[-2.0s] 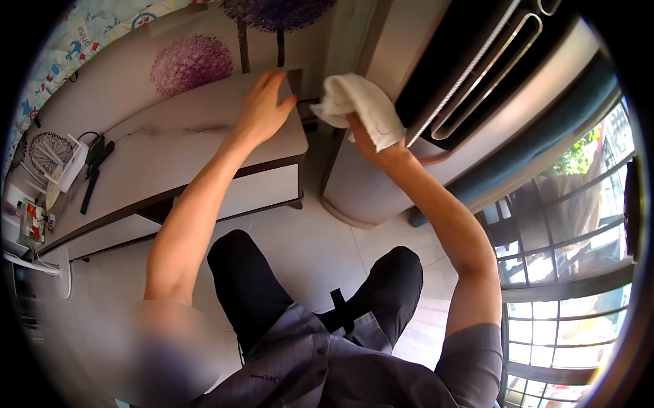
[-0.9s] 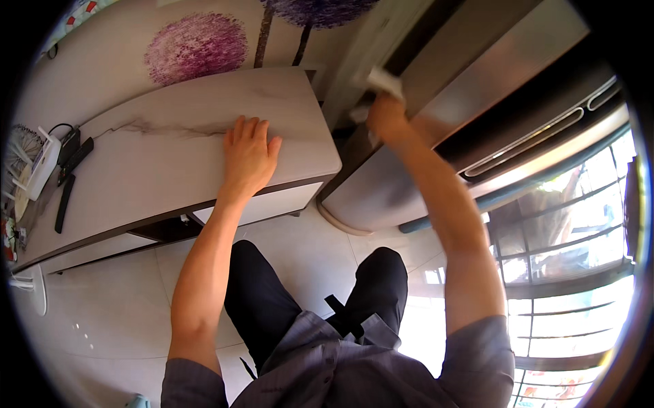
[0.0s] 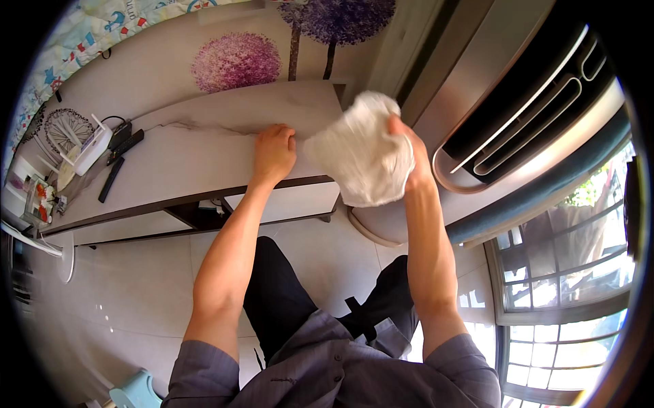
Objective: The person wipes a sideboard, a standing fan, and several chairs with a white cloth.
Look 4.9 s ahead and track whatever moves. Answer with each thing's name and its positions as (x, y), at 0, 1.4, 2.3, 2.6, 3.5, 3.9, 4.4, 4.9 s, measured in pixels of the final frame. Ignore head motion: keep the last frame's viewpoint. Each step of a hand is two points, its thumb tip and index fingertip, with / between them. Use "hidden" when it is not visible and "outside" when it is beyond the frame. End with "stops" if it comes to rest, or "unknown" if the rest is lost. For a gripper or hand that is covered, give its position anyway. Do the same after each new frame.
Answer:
white cloth: (363, 151) (299, 102) (209, 126) (178, 180) (276, 194) (241, 211) (312, 210) (323, 208)
left hand: (290, 139)/(291, 133) (201, 147)/(192, 139) (142, 164)/(132, 166) (135, 166)/(127, 167) (175, 157)/(167, 158) (177, 158)/(166, 158) (175, 159)/(162, 157) (163, 166)/(152, 164)
right hand: (395, 118)/(363, 116) (280, 95)/(293, 85) (199, 117)/(205, 97) (166, 194)/(160, 169) (300, 194)/(281, 193) (253, 212)/(231, 210) (329, 220)/(311, 216) (328, 217)/(320, 208)

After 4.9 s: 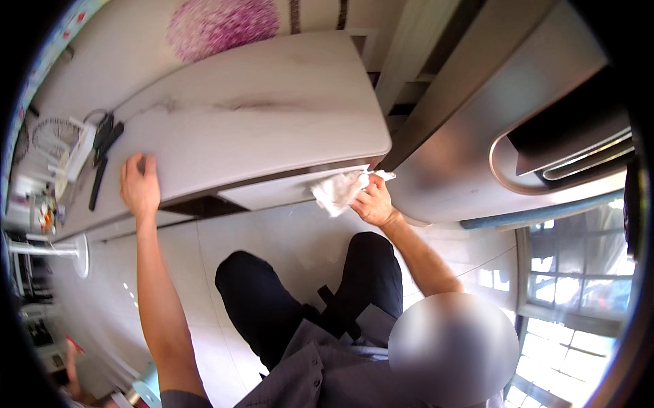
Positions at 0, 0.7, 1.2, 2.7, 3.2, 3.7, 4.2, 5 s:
white cloth: (342, 190) (365, 149) (354, 176) (345, 206) (229, 227) (207, 266) (221, 211) (230, 213)
left hand: (148, 157)/(139, 156) (168, 143)/(156, 139) (182, 140)/(166, 134) (196, 136)/(176, 129) (151, 197)/(148, 190) (186, 265)/(195, 251) (212, 207)/(215, 202) (238, 211)/(228, 206)
right hand: (349, 200)/(338, 190) (364, 123)/(347, 112) (346, 155)/(345, 145) (357, 194)/(352, 191) (231, 227)/(221, 222) (225, 179)/(210, 164) (226, 161)/(219, 132) (231, 163)/(221, 131)

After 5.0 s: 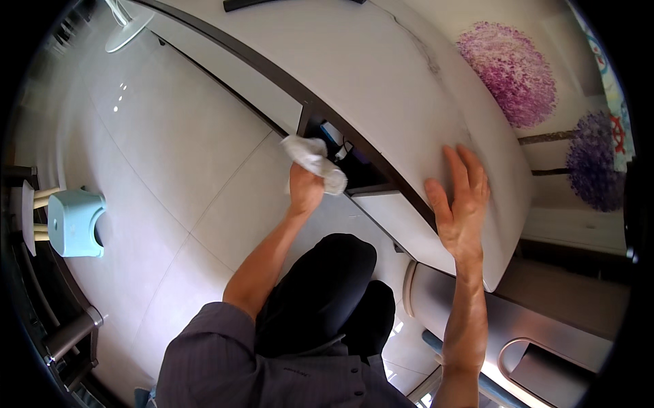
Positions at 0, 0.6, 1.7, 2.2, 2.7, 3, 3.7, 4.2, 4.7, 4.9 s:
white cloth: (316, 163) (339, 170) (266, 90) (314, 63) (372, 29) (429, 83) (360, 72) (288, 45) (311, 53) (346, 88)
left hand: (324, 171)/(320, 156) (345, 190)/(344, 184) (240, 65)/(240, 61) (361, 68)/(348, 35) (420, 36)/(402, 11) (461, 113)/(462, 80) (382, 102)/(388, 62) (317, 63)/(331, 27) (347, 83)/(359, 41) (365, 141)/(397, 94)
right hand: (429, 183)/(450, 152) (437, 180)/(453, 150) (435, 179)/(452, 150) (417, 183)/(440, 153) (405, 208)/(429, 167) (410, 210)/(426, 173) (412, 209)/(436, 176) (456, 185)/(472, 172) (454, 188)/(469, 176) (459, 180)/(472, 171)

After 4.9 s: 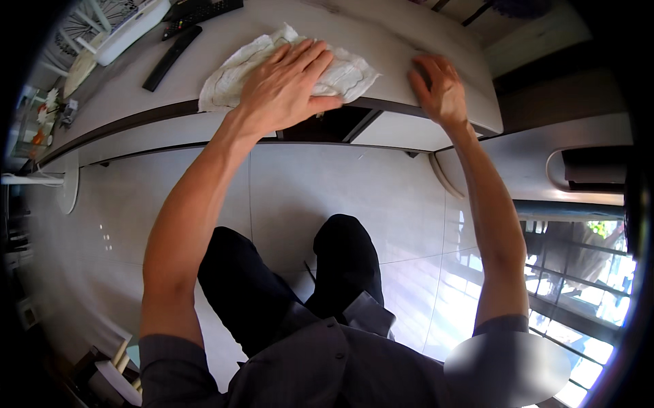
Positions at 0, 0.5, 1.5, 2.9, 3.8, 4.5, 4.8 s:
white cloth: (286, 73) (211, 99) (308, 112) (221, 99) (126, 124) (105, 92) (153, 60)
left hand: (330, 98)/(324, 50) (217, 104)/(212, 77) (297, 177)/(295, 178) (307, 256)/(304, 249) (112, 118)/(120, 110) (114, 94)/(114, 92) (163, 68)/(160, 60)
right hand: (414, 73)/(418, 60) (414, 68)/(413, 60) (300, 131)/(291, 112) (268, 123)/(248, 110) (281, 74)/(274, 50) (280, 80)/(279, 56) (279, 79)/(279, 56)

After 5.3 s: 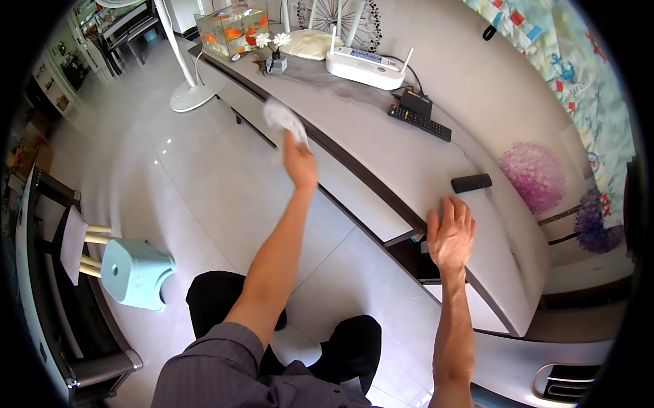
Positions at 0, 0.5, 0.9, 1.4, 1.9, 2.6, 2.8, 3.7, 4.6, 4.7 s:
white cloth: (285, 124) (331, 166) (394, 194) (314, 111) (351, 140) (332, 201) (334, 204) (323, 191) (235, 114) (235, 114)
left hand: (310, 146)/(299, 130) (362, 170)/(334, 161) (418, 219)/(404, 187) (341, 121)/(338, 116) (368, 162)/(356, 143) (328, 186)/(338, 185) (324, 188)/(335, 185) (305, 171)/(319, 169) (217, 101)/(236, 100) (220, 101)/(235, 100)
right hand: (435, 214)/(446, 199) (437, 215)/(447, 200) (435, 215)/(446, 199) (432, 213)/(443, 200) (446, 209)/(445, 202) (437, 214)/(446, 203) (437, 213)/(447, 203) (441, 216)/(450, 203) (380, 179)/(409, 158) (381, 179)/(411, 158)

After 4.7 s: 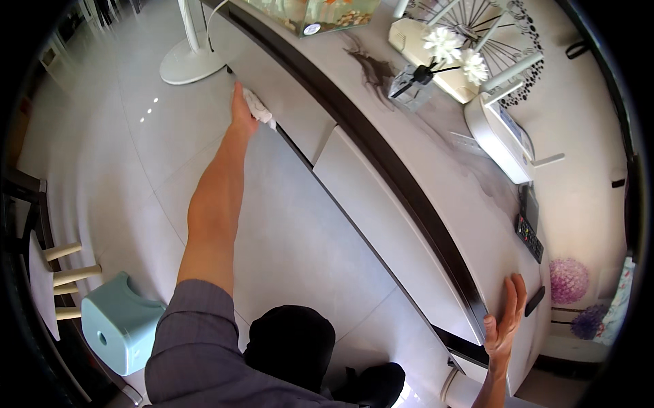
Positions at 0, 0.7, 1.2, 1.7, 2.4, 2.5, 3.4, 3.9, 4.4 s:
white cloth: (256, 106) (301, 174) (349, 262) (382, 214) (393, 277) (394, 282) (320, 47) (318, 44) (402, 110)
wide white sideboard drawer: (391, 230) (389, 230) (383, 239) (403, 277) (398, 240) stops
left hand: (237, 84)/(258, 84) (295, 155)/(304, 155) (327, 226)/(343, 225) (390, 262)/(404, 241) (405, 312)/(406, 312) (382, 289)/(384, 288) (344, 66)/(344, 51) (347, 68)/(347, 54) (421, 142)/(421, 123)
right hand: (488, 316)/(509, 281) (487, 314)/(512, 280) (480, 319)/(509, 282) (473, 315)/(503, 284) (419, 327)/(429, 318) (417, 319)/(427, 311) (447, 267)/(470, 244) (437, 272)/(468, 244) (430, 274)/(466, 244)

